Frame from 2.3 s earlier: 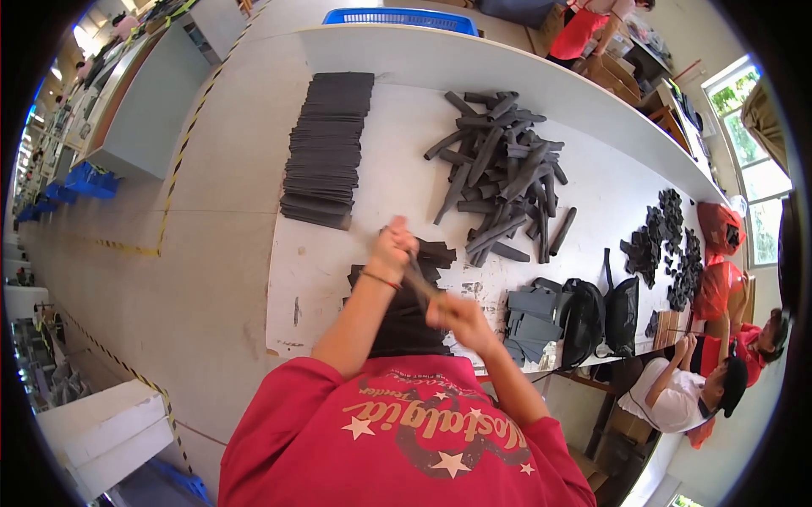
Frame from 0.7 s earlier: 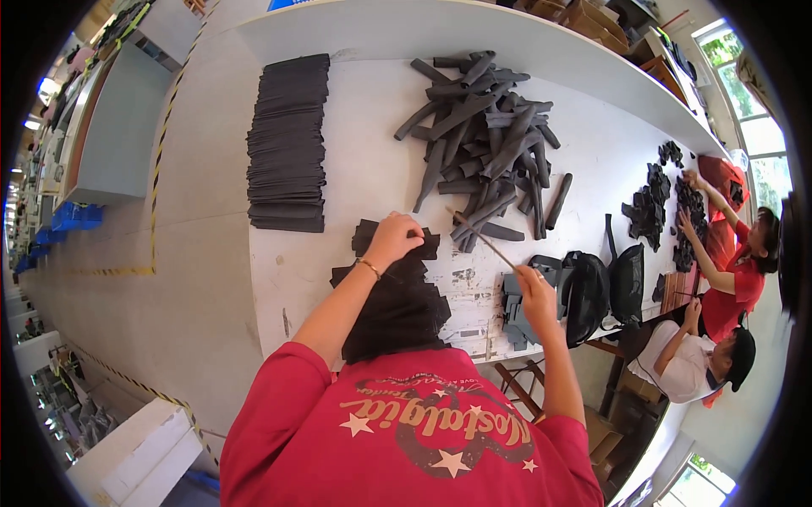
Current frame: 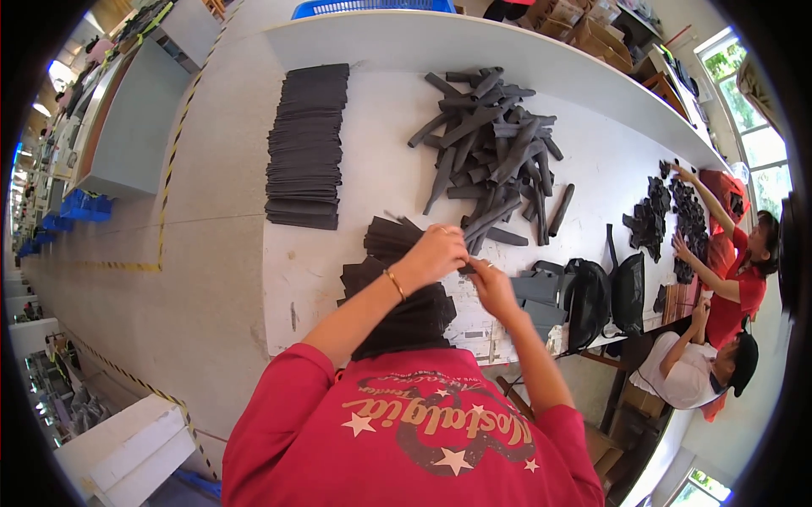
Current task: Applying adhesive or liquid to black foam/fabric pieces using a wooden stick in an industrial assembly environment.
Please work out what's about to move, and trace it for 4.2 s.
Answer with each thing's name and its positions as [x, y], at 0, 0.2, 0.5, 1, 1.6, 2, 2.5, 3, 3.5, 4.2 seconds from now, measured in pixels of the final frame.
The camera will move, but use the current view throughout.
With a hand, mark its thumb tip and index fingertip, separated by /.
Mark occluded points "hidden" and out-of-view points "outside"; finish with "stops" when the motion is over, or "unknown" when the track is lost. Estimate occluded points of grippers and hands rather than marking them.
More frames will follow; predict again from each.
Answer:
wooden stick: [431, 240] [403, 251] [406, 257] [454, 322] [458, 206] [480, 112] [472, 96] [551, 117] [488, 256] [413, 244]
dark fabric tube: [434, 243] [405, 255] [393, 243] [403, 257] [461, 267] [459, 229] [455, 207] [501, 158] [493, 163] [493, 163]
left hand: [459, 260]/[460, 251] [402, 224]/[403, 214] [385, 221]/[395, 221] [363, 190]/[376, 195] [459, 257]/[468, 265] [446, 262]/[448, 283] [442, 211]/[441, 204] [434, 236]/[432, 232] [430, 240]/[429, 233] [406, 229]/[405, 213]
right hand: [475, 274]/[473, 262] [438, 291]/[434, 286] [430, 294]/[427, 288] [492, 358]/[486, 359] [469, 247]/[472, 252] [464, 178]/[467, 192] [475, 164]/[472, 172] [522, 153]/[527, 161] [529, 285]/[526, 276] [452, 278]/[451, 277]

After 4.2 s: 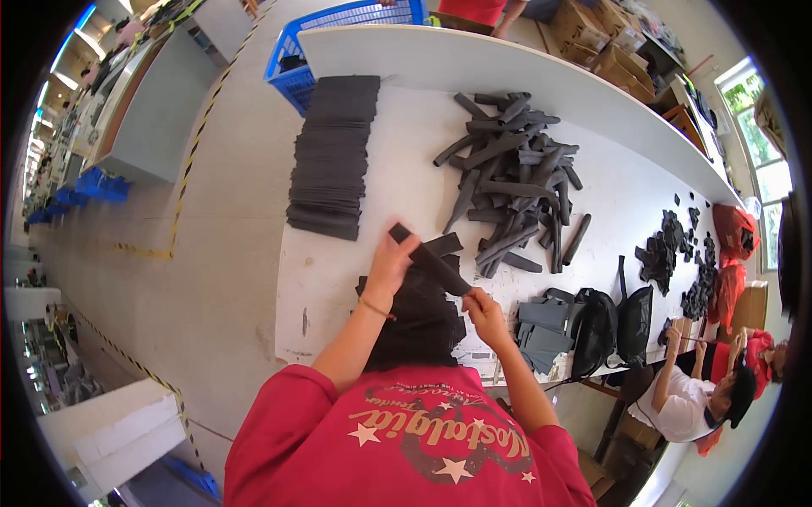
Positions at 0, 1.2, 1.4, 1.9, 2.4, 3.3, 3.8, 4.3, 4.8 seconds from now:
wooden stick: [431, 262] [449, 338] [492, 299] [477, 204] [602, 160] [431, 191] [513, 205] [498, 265] [470, 274]
dark fabric tube: [430, 260] [422, 277] [435, 264] [478, 270] [531, 228] [500, 155] stops
dark fabric tube: hidden hidden hidden hidden hidden hidden [449, 247] [421, 234] [439, 249]
left hand: [428, 248]/[428, 232] [384, 220]/[397, 229] [378, 215]/[389, 221] [479, 289]/[476, 287] [465, 321]/[463, 337] [381, 208]/[394, 211] [457, 257]/[455, 249] [439, 245]/[438, 240] [470, 273]/[477, 263]
right hand: [466, 299]/[465, 298] [478, 379]/[477, 378] [488, 346]/[494, 336] [484, 265]/[486, 270] [562, 196]/[556, 196] [437, 254]/[443, 260] [531, 253]/[528, 253] [539, 291]/[538, 285] [482, 289]/[480, 283]

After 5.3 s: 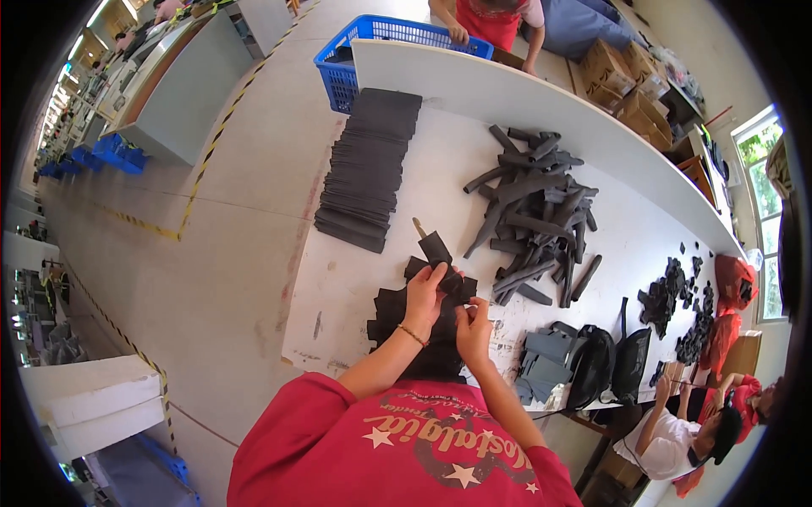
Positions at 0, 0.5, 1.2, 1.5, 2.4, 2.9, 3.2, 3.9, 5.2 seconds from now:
wooden stick: [438, 260] [456, 283] [470, 329] [453, 332] [453, 329] [459, 331] [454, 360] [537, 238] [630, 213]
dark fabric tube: [445, 267] [452, 268] [462, 279] [446, 281] [433, 274] [445, 286] [415, 287] [478, 287] [498, 354]
left hand: [444, 264]/[449, 265] [449, 257]/[447, 261] [460, 259]/[457, 254] [444, 252]/[430, 241] [434, 240]/[437, 249] [446, 260]/[455, 269] [377, 213]/[393, 219] [432, 248]/[443, 254] [493, 359]/[481, 361]
right hand: [460, 308]/[469, 301] [461, 327]/[470, 310] [469, 356]/[466, 348] [456, 360]/[451, 354] [462, 363]/[457, 364] [469, 369]/[462, 374] [481, 409]/[478, 408] [500, 295]/[501, 304] [583, 236]/[576, 235]

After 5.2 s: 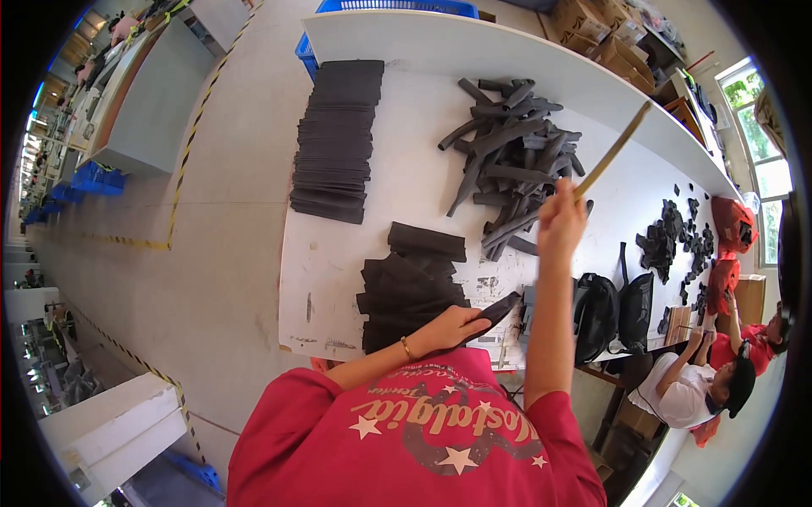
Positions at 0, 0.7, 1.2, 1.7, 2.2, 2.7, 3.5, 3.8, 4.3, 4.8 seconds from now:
wooden stick: [613, 152] [586, 135] [504, 263] [500, 267] [495, 274] [422, 240] [457, 294] [455, 304] [484, 190] [568, 150]
dark fabric tube: [492, 314] [553, 143] hidden hidden hidden hidden hidden hidden hidden hidden
dark fabric tube: [428, 238] [428, 238] [428, 241] [433, 239] [440, 242] [425, 245] [431, 239] [428, 252] [458, 249] [507, 230]
left hand: [487, 320]/[476, 324] [454, 247]/[452, 243] [442, 245]/[438, 241] [440, 244]/[440, 238] [454, 250]/[454, 245] [424, 236]/[431, 232] [436, 228]/[453, 237] [406, 214]/[418, 227] [418, 217]/[431, 225] [491, 276]/[489, 295]
right hand: [565, 180]/[557, 180] [579, 178]/[573, 181] [541, 292]/[540, 288] [540, 296]/[540, 291] [522, 295]/[520, 283] [449, 285]/[445, 273] [472, 323]/[463, 321] [478, 351]/[470, 358] [471, 253]/[476, 253] [528, 202]/[523, 208]

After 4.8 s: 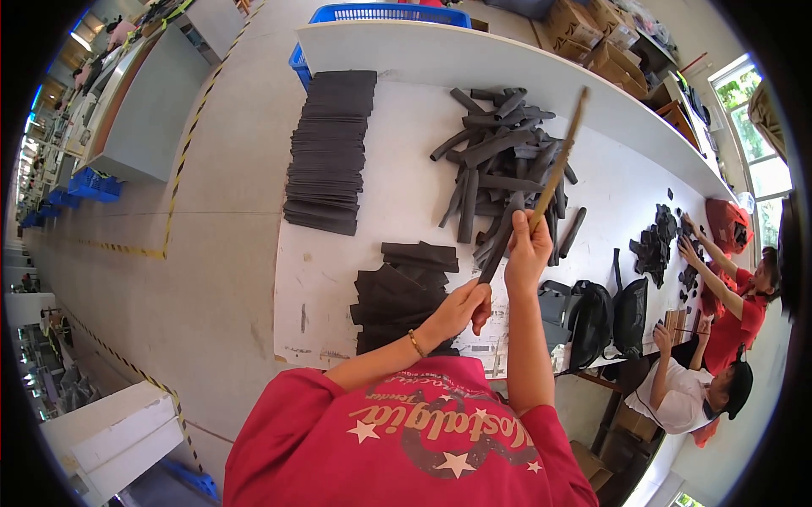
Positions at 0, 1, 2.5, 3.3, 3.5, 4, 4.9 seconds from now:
wooden stick: [561, 160] [510, 184] [480, 276] [437, 319] [454, 318] [508, 340] [561, 115]
dark fabric tube: [500, 241] [470, 239] [453, 122] stops
dark fabric tube: hidden hidden [446, 253] [407, 271] [427, 269] [410, 259] [499, 144]
left hand: [484, 286]/[482, 305] [467, 254]/[463, 235] [466, 271]/[467, 267] [390, 214]/[397, 220] [370, 225]/[376, 225] [374, 205]/[384, 207] [453, 296]/[452, 310]
right hand: [520, 213]/[515, 219] [486, 246]/[484, 248] [498, 293]/[497, 284] [464, 356]/[460, 353] [478, 354]/[472, 352] [502, 369]/[504, 370] [540, 142]/[536, 146]

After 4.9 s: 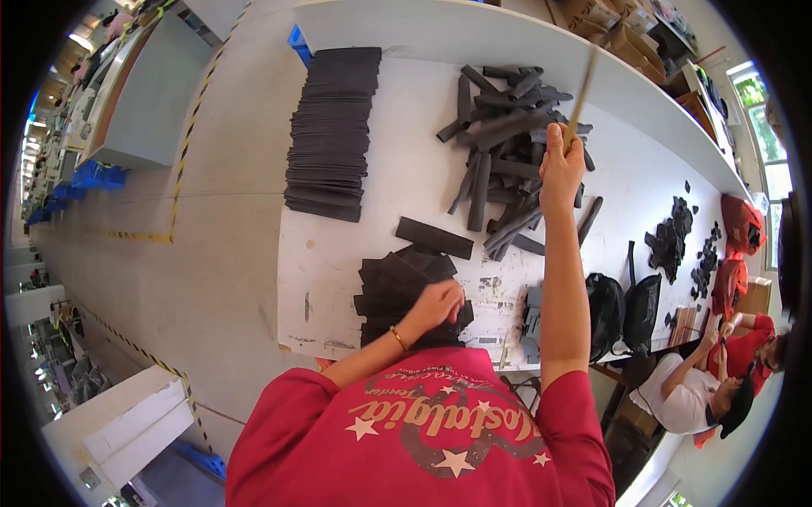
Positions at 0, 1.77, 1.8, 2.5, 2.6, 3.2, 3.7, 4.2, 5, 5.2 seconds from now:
wooden stick: [580, 99] [441, 305] [444, 312] [456, 219] [437, 222] [503, 221] [466, 207] [465, 220] [516, 115] [517, 141]
dark fabric tube: [510, 127] [458, 104] stops
dark fabric tube: [434, 237] [407, 267] [405, 267] [433, 267] [437, 275] [408, 227] [426, 232] [462, 253] [476, 214] [469, 236]
left hand: [459, 289]/[458, 304] [399, 211]/[404, 217] [396, 209]/[402, 216] [407, 219]/[417, 225] [410, 221]/[420, 227] [389, 213]/[386, 204] [434, 232]/[433, 226] [476, 259]/[469, 268] [485, 213]/[485, 193] [481, 215]/[477, 210]
right hand: [556, 129]/[552, 132] [465, 346]/[463, 345] [471, 355]/[468, 355] [456, 283]/[456, 279] [451, 276]/[453, 273] [499, 279]/[494, 276] [458, 247]/[464, 241] [474, 245]/[476, 246] [515, 193]/[507, 204] [493, 209]/[496, 209]

